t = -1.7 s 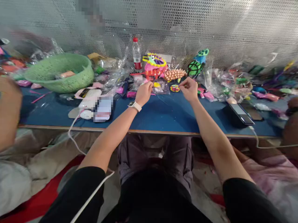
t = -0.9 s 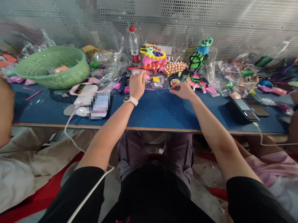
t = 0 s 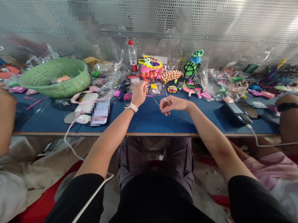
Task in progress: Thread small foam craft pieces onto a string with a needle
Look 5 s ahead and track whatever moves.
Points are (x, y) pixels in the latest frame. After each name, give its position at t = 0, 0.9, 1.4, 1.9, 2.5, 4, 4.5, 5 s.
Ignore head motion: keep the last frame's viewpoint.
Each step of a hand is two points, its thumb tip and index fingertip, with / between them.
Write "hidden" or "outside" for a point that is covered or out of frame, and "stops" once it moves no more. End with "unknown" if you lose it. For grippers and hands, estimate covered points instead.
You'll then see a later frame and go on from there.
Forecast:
thin clear string: (156, 100) (151, 88) (152, 84) (157, 86) (154, 90) (157, 92) stops
left hand: (146, 86)/(150, 87) (147, 87)/(152, 87) (142, 86)/(146, 86) (147, 90)/(150, 90) (154, 89)/(151, 91) (160, 98)/(154, 93) (161, 98)/(155, 92) (161, 99)/(156, 91)

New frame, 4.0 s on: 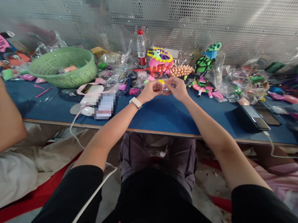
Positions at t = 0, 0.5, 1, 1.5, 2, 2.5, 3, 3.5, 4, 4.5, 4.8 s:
left hand: (167, 94)/(160, 89) (168, 94)/(162, 88) (167, 95)/(163, 86) (166, 93)/(164, 80) (165, 90)/(163, 76) (165, 89)/(163, 80) (166, 88)/(162, 88) (166, 85)/(162, 85) (167, 85)/(163, 86) (167, 88)/(164, 89) (168, 84)/(163, 88)
right hand: (160, 85)/(165, 84) (161, 84)/(164, 81) (161, 84)/(166, 84) (163, 82)/(165, 84) (160, 83)/(163, 86) (161, 83)/(163, 83) (162, 83)/(164, 83) (163, 80)/(166, 80) stops

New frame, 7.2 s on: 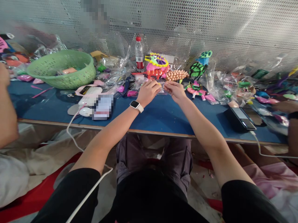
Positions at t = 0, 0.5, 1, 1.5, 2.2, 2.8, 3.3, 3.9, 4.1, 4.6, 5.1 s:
left hand: (161, 89)/(161, 90) (161, 88)/(159, 89) (159, 89)/(160, 92) (157, 88)/(158, 91) (162, 88)/(158, 92) (159, 87)/(160, 90) (161, 83)/(160, 87) (164, 86)/(161, 90) (165, 88)/(162, 91) (166, 89)/(162, 92) (166, 94)/(162, 94)

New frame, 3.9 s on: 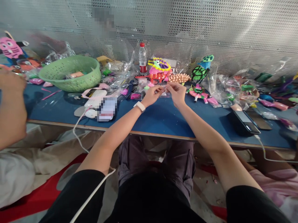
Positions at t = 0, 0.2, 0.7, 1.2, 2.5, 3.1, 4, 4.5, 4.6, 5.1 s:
thin clear string: (166, 87) (166, 88) (166, 89) (166, 90) (163, 90) (164, 90) (162, 92) stops
left hand: (167, 89)/(164, 93) (168, 91)/(164, 94) (169, 92)/(165, 95) (168, 97)/(165, 97) (167, 85)/(161, 93) (168, 88)/(163, 95) (162, 85)/(153, 92) (165, 84)/(155, 92) (166, 83)/(155, 91) (163, 84)/(154, 92)
right hand: (164, 84)/(165, 85) (164, 83)/(166, 84) (162, 85)/(164, 86) (163, 83)/(167, 89) (160, 82)/(165, 89) (161, 86)/(167, 83) (157, 87)/(163, 86) stops

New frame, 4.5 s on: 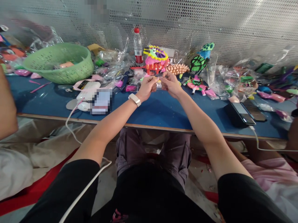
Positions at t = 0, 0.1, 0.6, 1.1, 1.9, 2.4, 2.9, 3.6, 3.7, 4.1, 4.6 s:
thin clear string: (159, 81) (158, 81) (156, 82) (155, 83) (159, 83) (158, 81) (153, 80) (155, 76) (156, 76) (160, 82) (160, 81)
left hand: (161, 75)/(150, 83) (162, 75)/(151, 83) (159, 75)/(149, 83) (158, 74)/(148, 83) (162, 79)/(155, 83) (156, 74)/(154, 80) (145, 61)/(148, 73) (151, 65)/(152, 76) (152, 66)/(153, 77) (162, 82)/(157, 88) (162, 81)/(158, 88)
right hand: (155, 76)/(162, 76) (155, 76)/(162, 76) (154, 78)/(162, 77) (155, 78)/(161, 79) (159, 77)/(166, 76) (157, 77)/(164, 77) (153, 85)/(157, 83) (157, 78)/(161, 81) (157, 78)/(161, 81) (160, 80)/(162, 82) (157, 80)/(161, 79)

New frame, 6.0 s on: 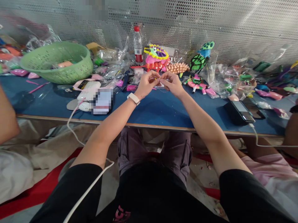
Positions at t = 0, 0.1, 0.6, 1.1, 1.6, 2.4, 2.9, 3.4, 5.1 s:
thin clear string: (160, 79) (160, 78) (159, 80) (158, 82) (158, 85) (159, 87) (161, 86) (162, 85) (163, 80)
left hand: (165, 77)/(158, 78) (164, 77)/(158, 78) (163, 79)/(156, 79) (160, 83)/(157, 83) (159, 88)/(155, 88) (156, 89)/(157, 91) (156, 90)/(158, 91) (162, 85)/(158, 87) (160, 86)/(155, 89)
right hand: (156, 78)/(162, 80) (156, 79)/(161, 80) (155, 81)/(160, 81) (158, 86)/(159, 82) (154, 89)/(158, 85) (155, 91)/(161, 83) (157, 92)/(163, 83) (158, 87)/(163, 82) (162, 74)/(163, 73)

